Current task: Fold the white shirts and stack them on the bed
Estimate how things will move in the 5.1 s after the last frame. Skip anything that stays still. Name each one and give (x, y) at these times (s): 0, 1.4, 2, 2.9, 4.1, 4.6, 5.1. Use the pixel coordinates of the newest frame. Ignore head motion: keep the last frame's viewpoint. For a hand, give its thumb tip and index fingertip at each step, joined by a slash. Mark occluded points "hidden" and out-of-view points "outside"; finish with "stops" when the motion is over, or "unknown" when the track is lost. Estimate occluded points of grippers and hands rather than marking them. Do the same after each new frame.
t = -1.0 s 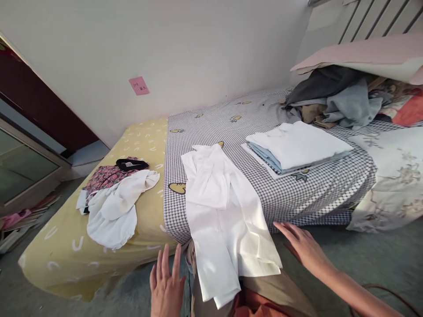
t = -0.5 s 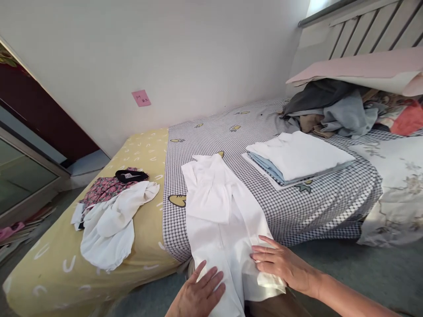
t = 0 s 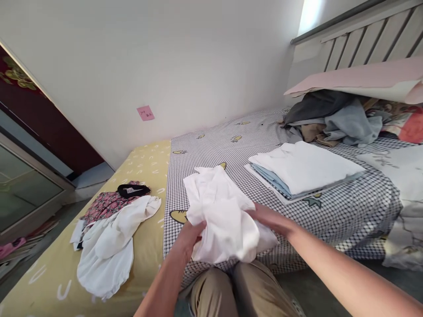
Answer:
white shirt with bow collar: (223, 218) (226, 217) (224, 217) (218, 216) (209, 200) stops
left hand: (208, 226)/(205, 221) (211, 222)/(214, 210) (213, 222)/(214, 211) (195, 274)/(203, 230) (172, 193)/(187, 200) (190, 198)/(184, 194) (188, 183)/(186, 177)
right hand: (240, 215)/(236, 212) (273, 198)/(257, 187) (260, 240)/(240, 216) (252, 221)/(240, 210) (223, 177)/(222, 183) (225, 186)/(224, 175) (206, 180)/(204, 170)

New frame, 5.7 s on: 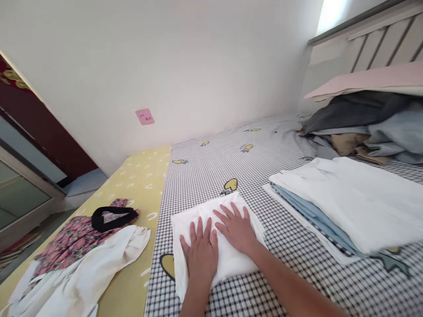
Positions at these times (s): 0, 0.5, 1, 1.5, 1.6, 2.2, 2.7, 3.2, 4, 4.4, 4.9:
white shirt with bow collar: (218, 242) (223, 241) (219, 238) (217, 244) (218, 243) (213, 232) (230, 243) (242, 270) (244, 270) (243, 276) (249, 275)
left hand: (213, 233)/(210, 219) (212, 232)/(208, 219) (162, 270)/(172, 259) (160, 278)/(168, 265) (160, 278)/(164, 265) (167, 274)/(168, 263) (166, 272)/(166, 264) (166, 271)/(166, 267) (180, 282)/(191, 272) (194, 287)/(204, 286) (193, 298)/(203, 285)
right hand: (214, 223)/(213, 211) (240, 228)/(238, 214) (246, 221)/(244, 207) (240, 269)/(202, 250) (237, 267)/(203, 250) (208, 220)/(206, 214) (245, 245)/(250, 231) outside/(313, 314) (236, 235)/(234, 234) (235, 224)/(236, 228) (219, 250)/(221, 255)

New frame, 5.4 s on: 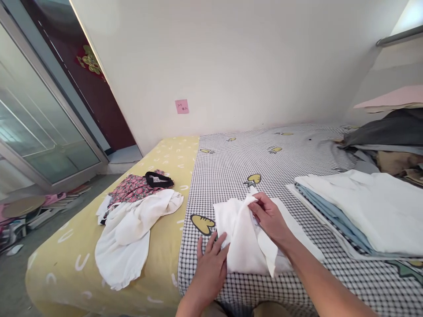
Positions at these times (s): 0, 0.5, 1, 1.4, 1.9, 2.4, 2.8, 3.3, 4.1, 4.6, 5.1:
white shirt with bow collar: (261, 236) (261, 236) (260, 234) (261, 235) (256, 230) stops
left hand: (221, 259)/(234, 245) (217, 243)/(224, 243) (219, 249)/(220, 252) (239, 228)/(244, 214) (230, 232)/(236, 215) stops
right hand: (248, 201)/(249, 206) (248, 213)/(240, 206) (253, 214)/(242, 208) (251, 213)/(240, 207) (292, 220)/(280, 214) (295, 226)/(282, 220) stops

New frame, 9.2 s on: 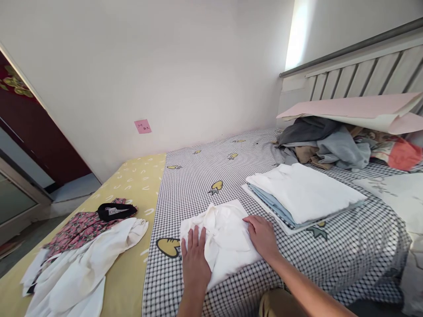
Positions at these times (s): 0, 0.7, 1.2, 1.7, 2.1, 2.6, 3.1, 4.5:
left hand: (199, 250)/(203, 229) (199, 250)/(203, 229) (197, 251)/(204, 229) (196, 252)/(203, 229) (198, 247)/(202, 228) (199, 247)/(202, 230) (209, 251)/(214, 237) (186, 222)/(185, 227)
right hand: (251, 224)/(243, 222) (251, 224)/(243, 222) (251, 224)/(243, 222) (250, 224)/(242, 222) (264, 214)/(257, 212) (244, 214)/(240, 217) (253, 217)/(250, 218) (233, 233)/(230, 223)

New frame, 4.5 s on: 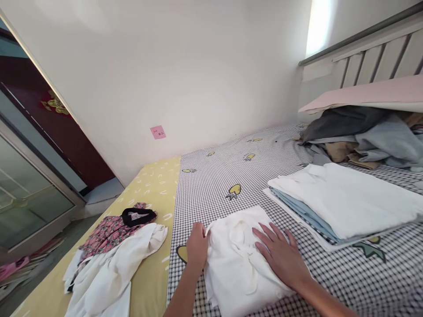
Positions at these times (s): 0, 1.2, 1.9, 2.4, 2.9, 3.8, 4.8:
left hand: (205, 229)/(205, 234) (230, 259)/(232, 241) stops
right hand: (257, 243)/(253, 231) (269, 232)/(262, 223) (280, 234)/(274, 232) (278, 235)/(271, 234) stops

